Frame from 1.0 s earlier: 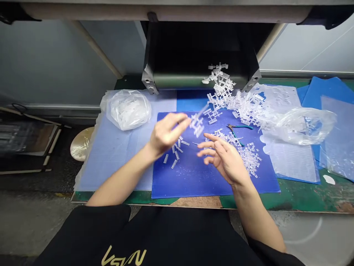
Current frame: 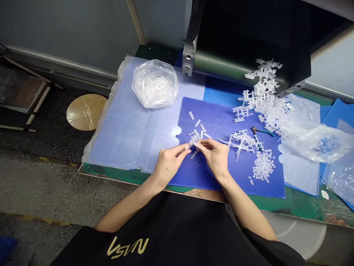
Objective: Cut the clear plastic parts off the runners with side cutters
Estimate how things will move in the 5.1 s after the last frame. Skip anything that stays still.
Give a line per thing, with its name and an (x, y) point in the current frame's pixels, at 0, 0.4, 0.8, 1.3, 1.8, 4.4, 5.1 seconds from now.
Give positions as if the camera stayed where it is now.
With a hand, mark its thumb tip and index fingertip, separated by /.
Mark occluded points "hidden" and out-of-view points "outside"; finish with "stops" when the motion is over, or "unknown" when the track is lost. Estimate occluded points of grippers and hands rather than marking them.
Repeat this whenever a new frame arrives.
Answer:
clear plastic runner: (194, 142) (187, 142) (192, 146) (242, 149) (248, 142) hidden hidden
clear plastic runner: (242, 112) (242, 112) (242, 112) (242, 112) (245, 114) hidden (204, 147)
left hand: (189, 150)/(189, 144) (189, 144)/(188, 142) (192, 149)/(189, 144) (203, 147)/(202, 139) (241, 115)/(238, 109) unknown
right hand: (197, 144)/(197, 141) (199, 148)/(193, 137) (203, 151)/(198, 148) (255, 160)/(252, 151) (278, 149)/(279, 141) unknown

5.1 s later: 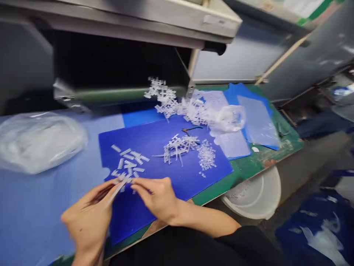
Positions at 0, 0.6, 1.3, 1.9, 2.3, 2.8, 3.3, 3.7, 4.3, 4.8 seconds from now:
clear plastic runner: (125, 180) (178, 144) hidden hidden hidden hidden hidden hidden hidden hidden
clear plastic runner: hidden hidden (125, 110) (108, 176) (139, 202) (138, 192) (138, 194) (170, 136) hidden hidden
clear plastic runner: hidden hidden (133, 177) (133, 177) (133, 177) (133, 177) (133, 177) (133, 177) (130, 184) (129, 186)
left hand: (118, 182)/(114, 179) (140, 127)/(135, 113) (117, 115)/(121, 108) (99, 180)/(99, 170) (132, 210)/(135, 203) (133, 201)/(133, 196) (138, 195)/(136, 194) (128, 187)/(122, 177) (118, 197)/(104, 183) (121, 202)/(113, 186)
right hand: (128, 189)/(124, 184) (190, 142)/(185, 135) (177, 156)/(171, 146) (125, 175)/(118, 168) (150, 204)/(147, 197) (151, 187)/(149, 171) (147, 201)/(141, 198) (184, 138)/(183, 124) (127, 179)/(122, 179) (121, 189)/(107, 193)

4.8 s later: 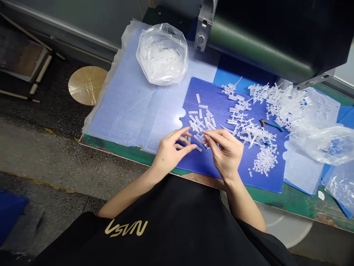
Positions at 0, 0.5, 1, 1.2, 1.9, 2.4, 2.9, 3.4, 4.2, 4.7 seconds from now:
clear plastic runner: (206, 138) (208, 141) (204, 142) (205, 132) (196, 136) (206, 138) (223, 138) (260, 134) hidden hidden
clear plastic runner: (237, 117) (237, 117) (237, 117) (237, 117) (237, 117) (237, 117) (237, 117) (237, 117) (211, 133) (194, 126)
left hand: (196, 145)/(192, 129) (203, 141)/(206, 139) (203, 145)/(203, 142) (195, 138)/(196, 133) (173, 125)/(177, 123) (199, 141)/(202, 134) (215, 140)/(212, 133) (232, 114)/(234, 106) (213, 132)/(207, 125) (189, 127)/(187, 123)
right hand: (207, 136)/(200, 132) (221, 145)/(219, 134) (210, 143)/(209, 139) (210, 137)/(209, 129) (193, 138)/(200, 128) (212, 137)/(210, 134) (234, 147)/(232, 139) (289, 136)/(295, 127) (218, 139)/(212, 133) (204, 130)/(203, 120)

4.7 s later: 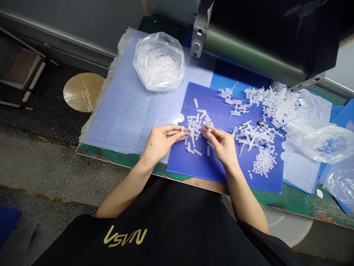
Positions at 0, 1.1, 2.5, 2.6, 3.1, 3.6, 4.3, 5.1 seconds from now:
clear plastic runner: (193, 131) (253, 134) hidden hidden hidden hidden hidden hidden
clear plastic runner: (227, 93) (227, 93) (195, 145) (196, 144) (198, 135) (208, 144) (260, 140) hidden
clear plastic runner: (239, 107) (239, 107) (239, 107) (239, 107) (239, 107) (239, 107) (239, 107) (241, 97)
left hand: (189, 133)/(186, 129) (214, 107)/(220, 95) (192, 147)/(193, 142) (194, 146)/(193, 141) (196, 139)/(193, 135) (205, 143)/(203, 138) (204, 129)/(208, 122) (228, 109)/(227, 90)
right hand: (203, 135)/(202, 125) (287, 135)/(290, 125) (205, 150)/(201, 144) (206, 146)/(202, 141) (211, 140)/(214, 123) (218, 150)/(214, 144) (276, 137)/(272, 132) (258, 93)/(248, 95)

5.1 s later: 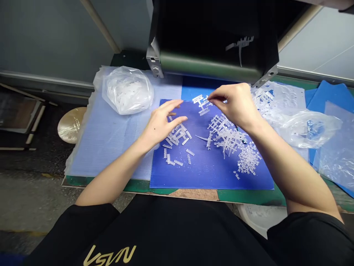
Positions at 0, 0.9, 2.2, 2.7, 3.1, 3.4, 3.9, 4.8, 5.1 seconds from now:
clear plastic runner: (202, 103) (174, 154) (175, 154) hidden hidden hidden hidden hidden hidden
clear plastic runner: (240, 44) (240, 44) (240, 44) (240, 44) (234, 85) (208, 120) (168, 156) (198, 142) (229, 134)
left hand: (188, 118)/(186, 101) (168, 159)/(166, 151) (176, 154)/(172, 150) (210, 93)/(216, 88) (239, 80)/(236, 82) (197, 123)/(200, 118) (165, 161)/(166, 156) (178, 153)/(179, 148) (176, 138)/(179, 130)
right hand: (211, 99)/(205, 102) (177, 157)/(177, 150) (185, 161)/(180, 157) (245, 131)/(244, 120) (267, 136)/(266, 129) (224, 157)/(236, 132) (174, 157)/(170, 152) (202, 148)/(199, 140) (238, 116)/(237, 108)

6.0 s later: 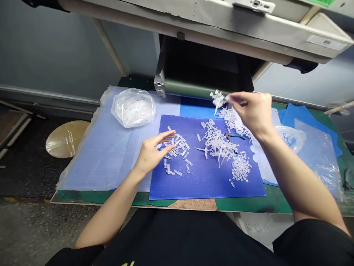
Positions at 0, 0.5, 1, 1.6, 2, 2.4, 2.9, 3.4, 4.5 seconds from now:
clear plastic runner: (219, 99) (173, 154) (177, 155) (176, 155) (230, 138) hidden hidden hidden hidden
clear plastic runner: hidden (208, 126) (208, 126) (208, 126) (208, 126) (211, 126) (189, 144) (175, 161) (201, 154)
left hand: (177, 146)/(175, 129) (169, 158)/(172, 155) (173, 159)/(174, 155) (177, 154)/(175, 153) (186, 141)/(189, 133) (203, 127)/(217, 121) (191, 152)/(188, 133) (169, 164)/(169, 157) (176, 157)/(176, 152)
right hand: (228, 104)/(225, 98) (179, 158)/(178, 153) (182, 156)/(182, 154) (181, 161)/(178, 158) (237, 141)/(235, 136) (251, 143)/(249, 137) (190, 155)/(188, 147) (179, 163)/(178, 158) (207, 156)/(202, 150)

